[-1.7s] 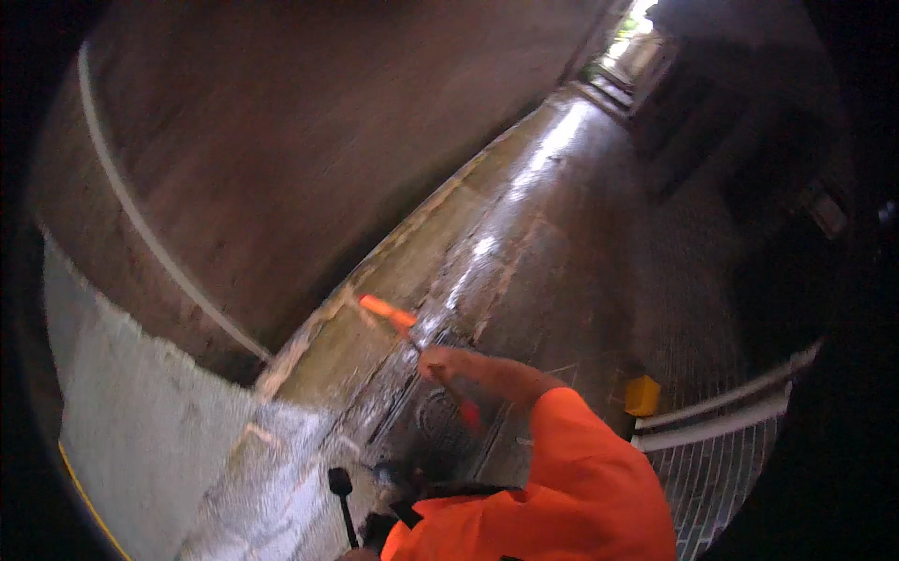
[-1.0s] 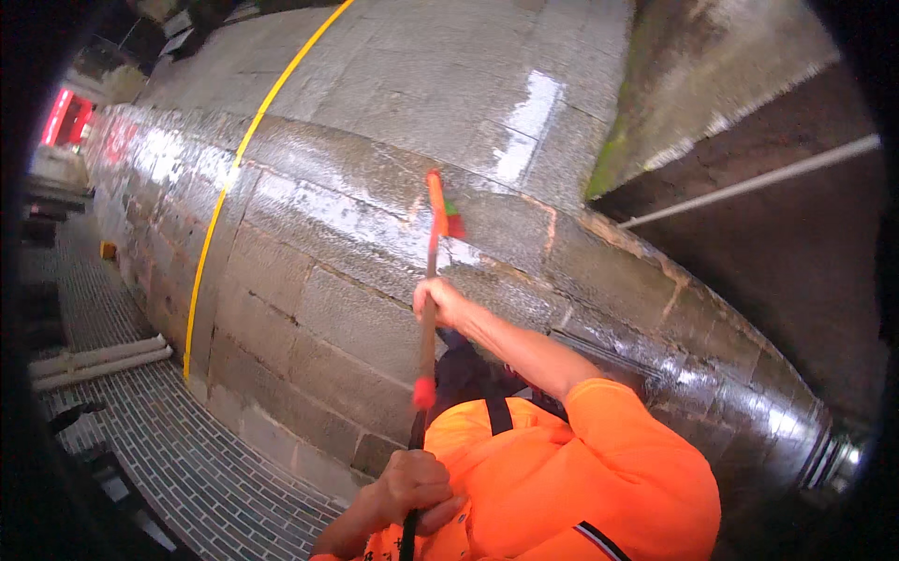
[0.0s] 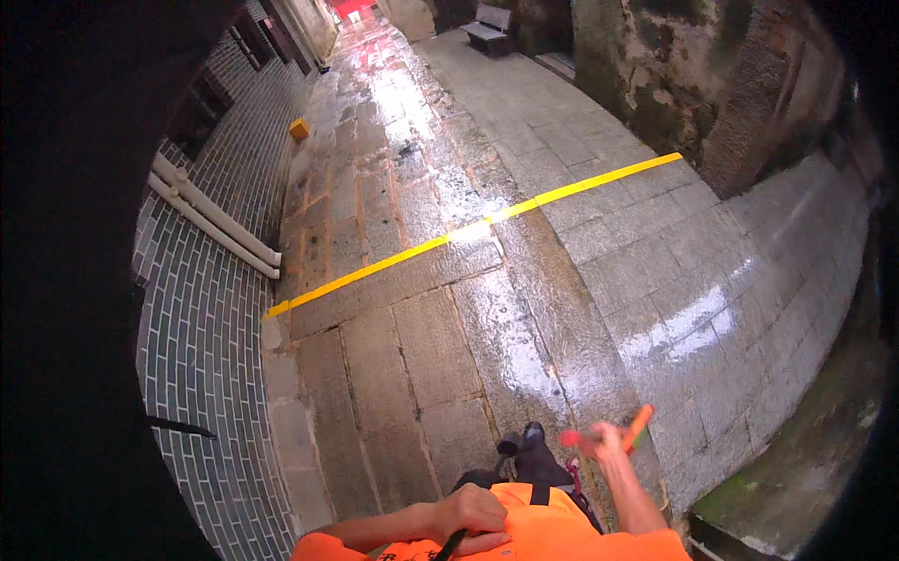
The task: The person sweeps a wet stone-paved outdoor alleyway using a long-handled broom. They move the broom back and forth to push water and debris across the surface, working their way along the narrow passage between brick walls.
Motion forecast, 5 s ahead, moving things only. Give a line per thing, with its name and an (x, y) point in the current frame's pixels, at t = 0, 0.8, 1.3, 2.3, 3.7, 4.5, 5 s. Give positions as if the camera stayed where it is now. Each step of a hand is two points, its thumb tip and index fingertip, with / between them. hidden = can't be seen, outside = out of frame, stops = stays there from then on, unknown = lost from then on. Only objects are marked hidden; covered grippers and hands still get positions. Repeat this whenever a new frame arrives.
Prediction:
long-handled broom with orange head: (612, 438) (599, 331) (518, 229) (391, 140) (371, 101) (389, 80) (387, 78)
black rod with knob handle (umbrella shaft): (473, 512) (366, 252) (392, 168) (314, 129) (335, 85) (345, 68) (337, 66)
left hand: (505, 531)/(479, 530) (386, 259)/(368, 258) (411, 170)/(394, 171) (325, 121)/(314, 126) (342, 81)/(336, 83) (351, 65)/(346, 66) (342, 63)/(338, 64)
right hand: (596, 426)/(601, 432) (591, 356)/(595, 366) (520, 225)/(518, 229) (398, 144)/(407, 138) (376, 100)/(381, 98) (391, 83)/(394, 81) (391, 76)/(393, 75)

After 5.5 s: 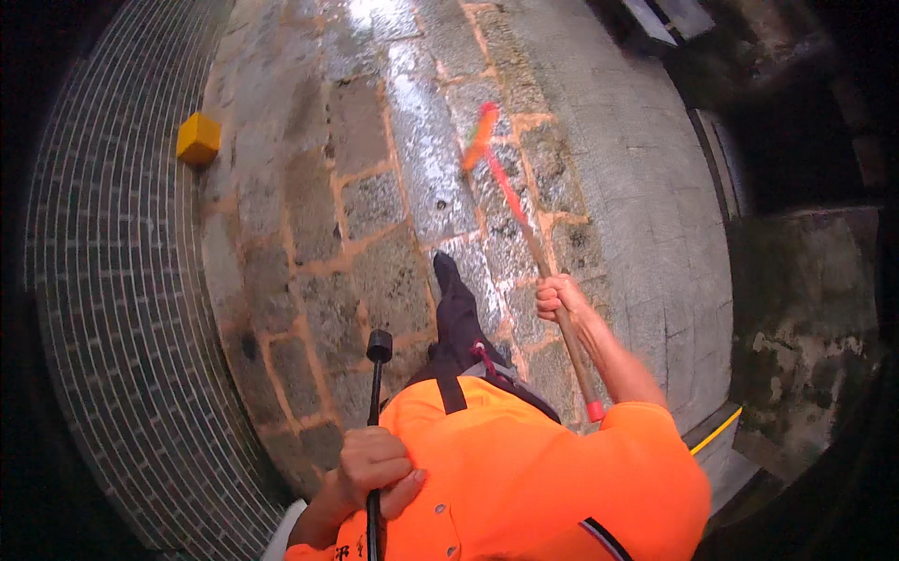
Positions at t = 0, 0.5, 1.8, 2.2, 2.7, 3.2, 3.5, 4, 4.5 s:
long-handled broom with orange head: (535, 250) (596, 187) (581, 200) (606, 254) (558, 246) (557, 175) (500, 176) (592, 171) (389, 186)
black rod with knob handle (umbrella shaft): (374, 449) (345, 259) (420, 178) (439, 169) (429, 175) (409, 182) (386, 188) (371, 244) (310, 335)
left hand: (418, 472)/(395, 478) (398, 288)/(364, 298) (467, 223)/(433, 221) (481, 214)/(452, 210) (472, 227)/(451, 225) (459, 227)/(433, 222) (442, 224)/(411, 226) (442, 255)/(389, 267) (356, 322)/(316, 345)
right hand: (539, 282)/(552, 286) (603, 200)/(606, 205) (578, 226)/(579, 231) (593, 302)/(599, 307) (547, 254)/(552, 257) (548, 224)/(556, 226) (517, 227)/(527, 224) (597, 203)/(606, 199) (438, 208)/(441, 202)

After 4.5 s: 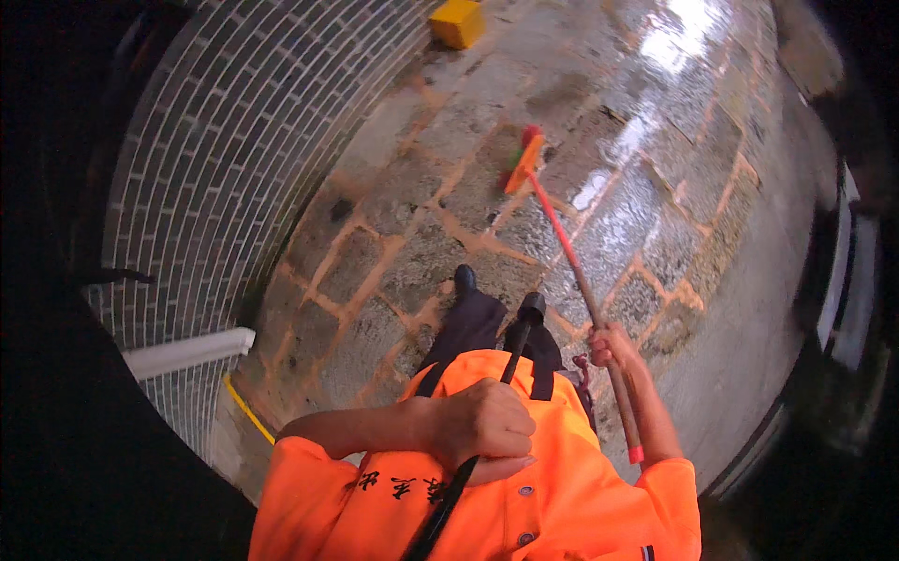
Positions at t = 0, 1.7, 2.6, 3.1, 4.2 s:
long-handled broom with orange head: (583, 285) (688, 213) (671, 104) (624, 65) (668, 124)
black rod with knob handle (umbrella shaft): (486, 428) (559, 48) outside outside outside
left hand: (523, 454)/(489, 445) (595, 72)/(565, 55) outside outside outside
right hand: (592, 338)/(598, 337) (696, 234)/(703, 240) (676, 123)/(680, 123) (634, 84)/(634, 87) (674, 148)/(681, 154)

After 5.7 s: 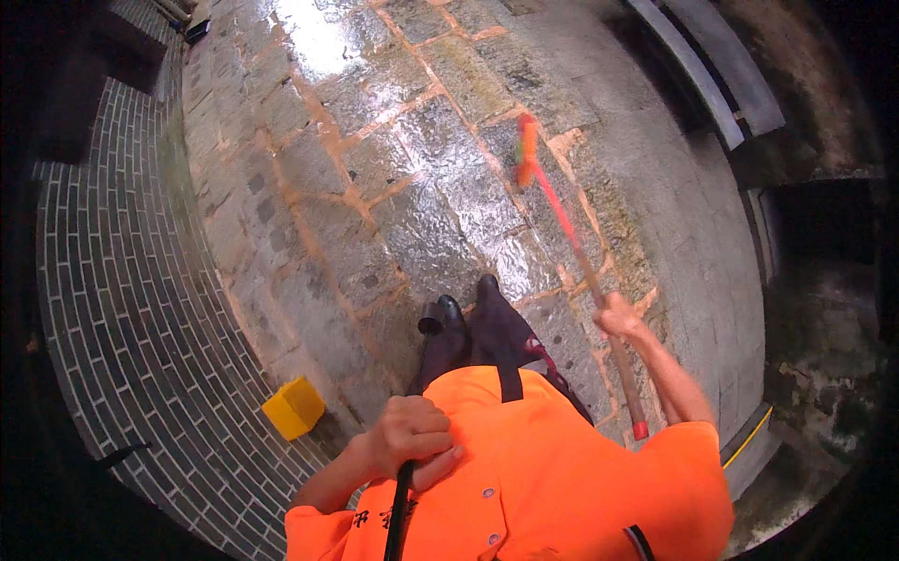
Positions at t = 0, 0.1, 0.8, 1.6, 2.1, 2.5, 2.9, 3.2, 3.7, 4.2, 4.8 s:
long-handled broom with orange head: (586, 266) (531, 257) (622, 211) (650, 316) (562, 210) (508, 97) outside outside outside outside outside
black rod with knob handle (umbrella shaft): (412, 438) (416, 417) (490, 267) (516, 155) (341, 43) (301, 19) outside outside outside outside outside
left hand: (456, 444)/(425, 451) (463, 426)/(429, 434) (543, 291)/(518, 296) (554, 195)/(529, 179) (372, 57)/(347, 58) (330, 17)/(312, 26) outside outside outside outside outside
right hand: (599, 316)/(603, 319) (558, 308)/(561, 313) (624, 239)/(630, 241) (636, 332)/(643, 337) (546, 213)/(546, 214) (489, 99)/(489, 98) outside outside outside outside outside

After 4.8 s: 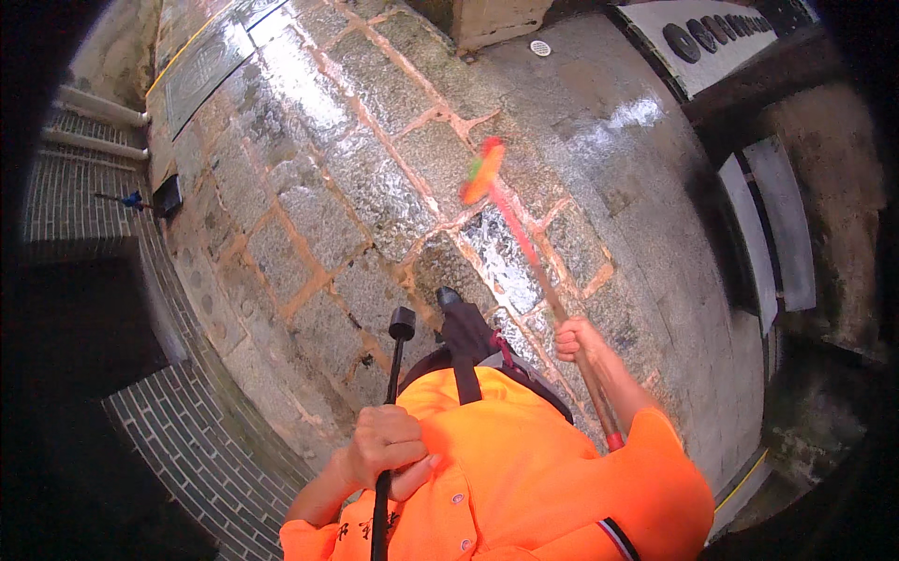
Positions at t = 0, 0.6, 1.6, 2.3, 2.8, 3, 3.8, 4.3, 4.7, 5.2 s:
long-handled broom with orange head: (542, 279) (588, 278) (550, 157) (480, 155) (532, 164) (480, 149) (493, 133) (525, 137) (532, 121) (372, 68)
black rod with knob handle (umbrella shaft): (386, 442) (320, 352) hidden hidden (329, 134) (353, 117) (348, 120) (318, 130) (289, 99) (204, 76)
left hand: (428, 455)/(407, 460) (360, 379)/(340, 376) unknown
right hand: (557, 326)/(570, 329) (594, 311)/(602, 319) (569, 163)/(571, 168) (490, 177)/(504, 183) (525, 192)/(539, 198) (487, 174)/(502, 182) (493, 160)/(512, 167) (537, 147)/(547, 154) (519, 145)/(527, 150) (392, 76)/(401, 75)

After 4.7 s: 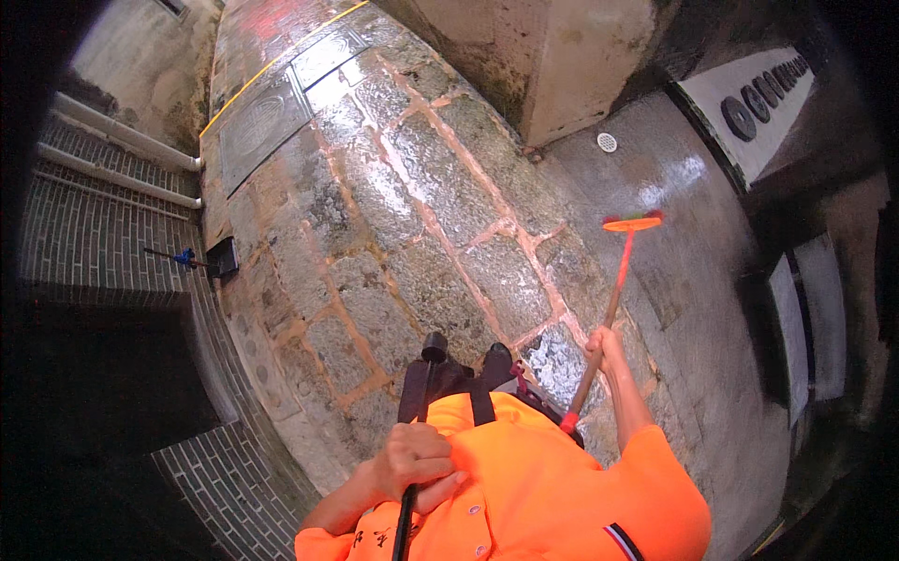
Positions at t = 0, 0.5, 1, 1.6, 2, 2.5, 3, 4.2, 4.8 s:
long-handled broom with orange head: (612, 306) (458, 226) (466, 173) (358, 67) (338, 48) (347, 39) (353, 52) (368, 45) (390, 79)
black rod with knob handle (umbrella shaft): (414, 452) (279, 300) (241, 181) (240, 61) (240, 34) outside outside outside outside
left hand: (461, 466)/(433, 471) (302, 314)/(282, 315) (254, 177)/(242, 183) (247, 57)/(241, 63) (243, 31)/(241, 34) outside outside outside outside
right hand: (596, 329)/(603, 338) (481, 245)/(490, 249) (464, 199)/(471, 200) (358, 85)/(359, 85) (333, 57)/(337, 55) (344, 43)/(345, 42) (335, 61)/(331, 61) (344, 56)/(341, 58) (375, 84)/(369, 84)

